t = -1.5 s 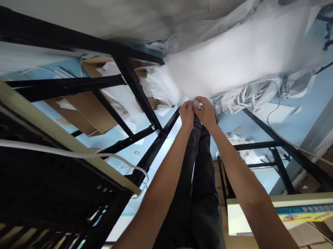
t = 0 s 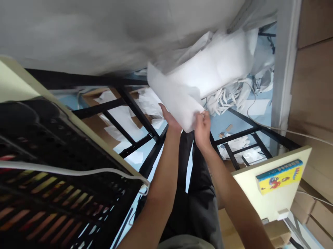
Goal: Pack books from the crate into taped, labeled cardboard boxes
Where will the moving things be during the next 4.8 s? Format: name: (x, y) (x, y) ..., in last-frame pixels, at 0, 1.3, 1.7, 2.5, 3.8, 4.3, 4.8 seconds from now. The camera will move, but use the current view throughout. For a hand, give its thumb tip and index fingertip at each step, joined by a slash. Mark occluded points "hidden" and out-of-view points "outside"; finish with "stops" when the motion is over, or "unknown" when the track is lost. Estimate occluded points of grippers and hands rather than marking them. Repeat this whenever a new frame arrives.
white foam wrapping sheet: (174, 99) (197, 78) (192, 83) (202, 93) (297, 245) (288, 243) (271, 214)
left hand: (161, 97)/(176, 97) (186, 87)/(189, 91) (181, 87)/(188, 92) unknown
right hand: (196, 111)/(196, 115) (189, 121)/(198, 106) (202, 105)/(199, 106) (212, 108)/(210, 112) outside/(280, 224) (277, 240)/(270, 232) (266, 213)/(260, 207)

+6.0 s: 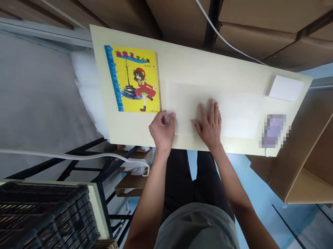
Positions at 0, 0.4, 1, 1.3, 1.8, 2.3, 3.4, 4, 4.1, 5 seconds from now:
white foam wrapping sheet: (211, 111) (203, 110) (203, 110) (203, 110) (203, 110) (224, 109) (234, 111) (276, 121) (286, 122) (255, 115)
yellow book with blue spine: (133, 80) (133, 80) (116, 73) (166, 92) (195, 109) (199, 110) (202, 111) (250, 116) (263, 117) (253, 115)
left hand: (173, 113)/(172, 114) (149, 109)/(148, 112) unknown
right hand: (192, 119)/(199, 104) (193, 118)/(200, 102) (148, 102)/(150, 93) (185, 110)/(190, 104) (203, 115)/(209, 119) (205, 116)/(212, 118) (206, 114)/(212, 114) (232, 120)/(224, 114) (245, 122)/(233, 113) (248, 120)/(247, 111)

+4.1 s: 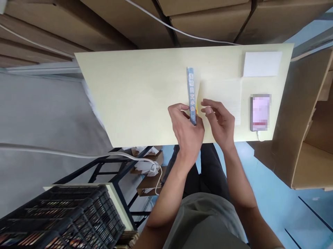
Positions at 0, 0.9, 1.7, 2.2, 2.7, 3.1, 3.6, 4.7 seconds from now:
white foam wrapping sheet: (219, 95) (214, 100) (190, 97) (214, 100) (152, 98) (94, 85) (105, 83) (103, 90)
yellow book with blue spine: (194, 95) (211, 100) (190, 97) (214, 100) (154, 98) (98, 85) (107, 83) (103, 90)
left hand: (198, 111)/(189, 110) (201, 113)/(196, 103) (194, 111)/(187, 105) (204, 106)/(198, 100) (139, 98)/(141, 98) (82, 89)/(87, 90) (89, 86)/(97, 89) outside
right hand: (203, 106)/(198, 100) (229, 106)/(227, 98) (204, 108)/(201, 104) (226, 106)/(224, 106) (167, 109)/(172, 97) (117, 95)/(123, 82) (126, 92)/(130, 82) outside

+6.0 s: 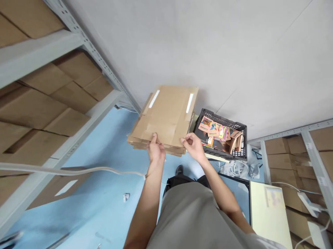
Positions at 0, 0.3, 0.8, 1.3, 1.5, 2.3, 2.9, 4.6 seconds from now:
small cardboard box with white strips: (166, 114) (217, 118) (289, 198) outside outside outside outside outside
left hand: (155, 132)/(155, 132) (199, 133)/(196, 132) (268, 183)/(260, 177) (289, 215)/(286, 210) (285, 216)/(285, 213) (302, 234)/(297, 223) (303, 240)/(304, 238) (290, 232)/(284, 218)
right hand: (180, 139)/(184, 140) (215, 154)/(216, 158) (311, 237)/(309, 236) outside outside outside outside outside

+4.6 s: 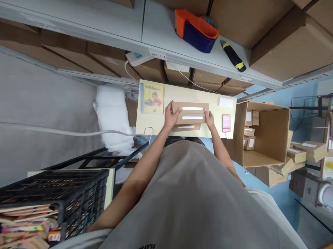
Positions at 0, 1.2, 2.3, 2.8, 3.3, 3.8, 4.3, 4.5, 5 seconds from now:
orange and blue tape dispenser: (196, 31) (196, 31) (196, 31) (195, 27) (185, 101) (184, 116) (198, 121) (199, 122) (196, 126)
left hand: (181, 107)/(173, 101) (178, 105)/(176, 99) (176, 97)/(173, 90) (178, 70)/(179, 64) (182, 116)/(180, 113) (174, 124)/(173, 115) (174, 139)/(175, 131) (174, 139)/(177, 133) (177, 138)/(176, 131)
right hand: (206, 108)/(203, 109) (203, 112)/(209, 107) (206, 100)/(210, 92) (202, 41)/(205, 33) (185, 115)/(185, 108) (183, 125)/(184, 117) (201, 128)/(197, 128) stops

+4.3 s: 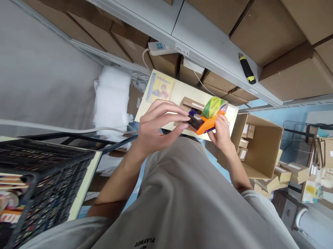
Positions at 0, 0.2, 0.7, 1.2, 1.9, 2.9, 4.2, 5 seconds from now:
small cardboard box with white strips: (194, 111) (194, 111) (194, 111) (194, 111) (194, 111) (194, 111) (194, 111) (203, 117)
orange and blue tape dispenser: (208, 118) (210, 118) (208, 119) (195, 122) (205, 113) (200, 116) (199, 115) hidden
left hand: (188, 125)/(189, 119) (189, 126)/(190, 121) (191, 126)/(190, 120) (184, 115)/(182, 117) (181, 105)/(178, 108) (178, 107)/(174, 109) (189, 124)/(189, 101) (192, 125)/(189, 102)
right hand: (207, 125)/(204, 124) (208, 126)/(205, 126) (207, 127)/(203, 125) (193, 128)/(200, 128) (203, 114)/(210, 119) (196, 116)/(202, 120) (194, 118)/(202, 119) unknown

